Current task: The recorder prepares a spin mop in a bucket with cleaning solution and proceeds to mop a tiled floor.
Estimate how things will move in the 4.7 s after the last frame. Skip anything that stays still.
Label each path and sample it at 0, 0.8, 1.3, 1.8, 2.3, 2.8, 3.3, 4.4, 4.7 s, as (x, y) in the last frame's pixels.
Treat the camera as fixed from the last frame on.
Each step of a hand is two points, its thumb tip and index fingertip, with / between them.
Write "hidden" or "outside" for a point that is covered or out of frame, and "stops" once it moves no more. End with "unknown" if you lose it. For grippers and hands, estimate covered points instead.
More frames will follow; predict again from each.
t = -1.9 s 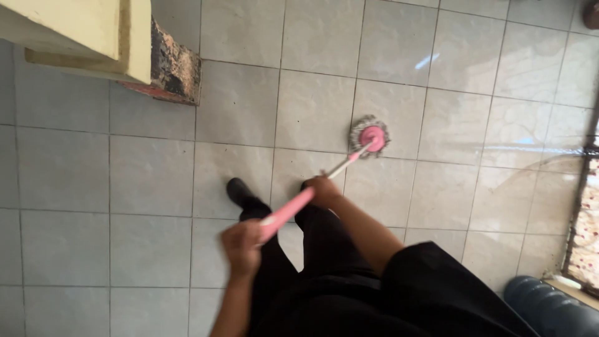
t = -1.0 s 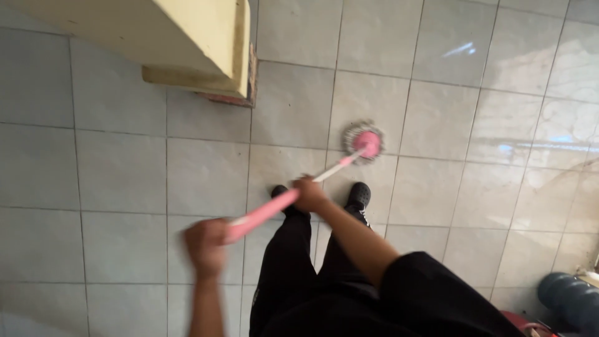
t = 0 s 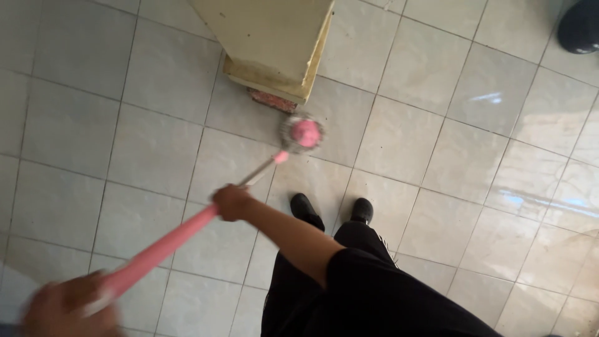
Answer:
pink spin mop: (241, 187) (290, 165) (401, 121) (314, 149) (345, 136) (317, 271) (330, 315) outside outside
right hand: (225, 213)/(223, 205) (273, 188)/(267, 182) (375, 145)/(374, 141) (309, 172)/(302, 168) (336, 159)/(328, 153) (318, 280)/(309, 278) (312, 290)/(301, 280) outside outside

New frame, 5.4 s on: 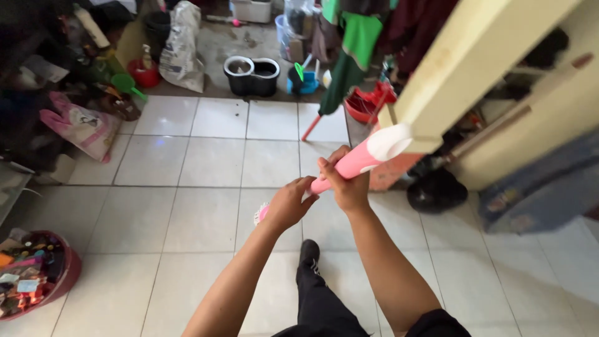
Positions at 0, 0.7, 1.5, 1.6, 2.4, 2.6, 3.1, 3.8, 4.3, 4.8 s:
pink spin mop: (321, 184) (300, 36) outside outside outside outside outside outside outside (261, 11)
left hand: (317, 198)/(315, 183) (296, 58)/(294, 44) outside outside outside outside outside outside outside outside
right hand: (321, 161)/(331, 169) (312, 7)/(320, 3) outside outside outside outside (278, 16)/(276, 17) outside (283, 17)/(283, 18) (282, 31)/(285, 33)

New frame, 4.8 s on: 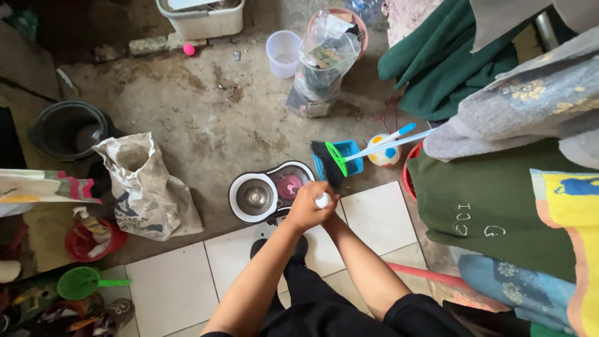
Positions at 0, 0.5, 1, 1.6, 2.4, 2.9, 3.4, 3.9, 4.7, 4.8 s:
pink spin mop: (314, 197) (356, 151) (327, 161) (321, 176) (421, 188) (364, 173) (297, 176) (265, 179) (250, 185) (255, 178)
left hand: (336, 199)/(328, 198) (395, 151)/(379, 147) (357, 154)/(347, 149) (346, 182)/(339, 169) (268, 173)/(268, 169) (262, 179)/(263, 174) (309, 215)/(294, 161) (281, 189)/(271, 173) (226, 186)/(225, 167) (227, 188)/(226, 169)
right hand: (334, 174)/(332, 160) (370, 141)/(359, 139) (342, 156)/(338, 158) (339, 172)/(325, 171) outside/(573, 195) (489, 140)/(492, 139) (283, 157)/(263, 146) (252, 180)/(254, 174) (237, 184)/(244, 183) (239, 180)/(247, 179)

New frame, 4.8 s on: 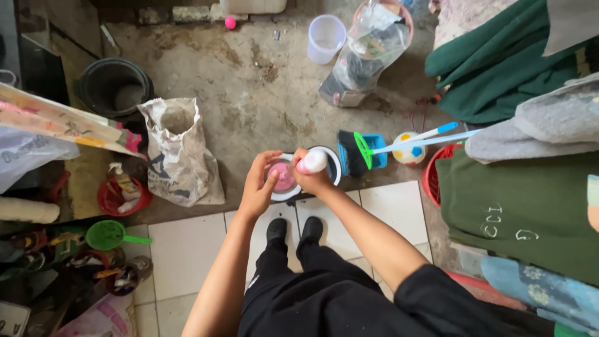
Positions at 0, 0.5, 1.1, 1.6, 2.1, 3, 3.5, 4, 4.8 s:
pink spin mop: (302, 167) (292, 173) (292, 170) (297, 165) (303, 155) (297, 182) (305, 171) (340, 170) outside
left hand: (279, 172)/(278, 154) (278, 170)/(278, 154) (277, 166)/(277, 152) (274, 162)/(276, 152) (278, 167)/(280, 159) (273, 172)/(276, 166) (278, 173)/(281, 168) (291, 182)/(294, 170) (407, 300)/(432, 290)
right hand: (287, 166)/(295, 166) (281, 167)/(288, 167) (277, 167)/(283, 169) (283, 164)/(289, 165) (283, 159)/(291, 159) (284, 182)/(290, 178) (291, 171)/(296, 170) (341, 154)/(354, 156) outside

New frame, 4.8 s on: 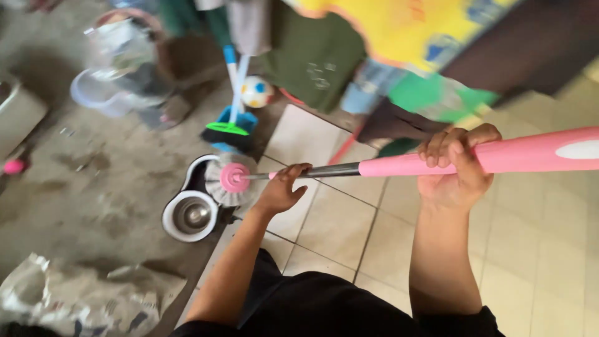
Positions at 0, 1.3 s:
pink spin mop: (370, 168) outside
left hand: (305, 190)/(309, 167) outside
right hand: (458, 147)/(467, 153) outside

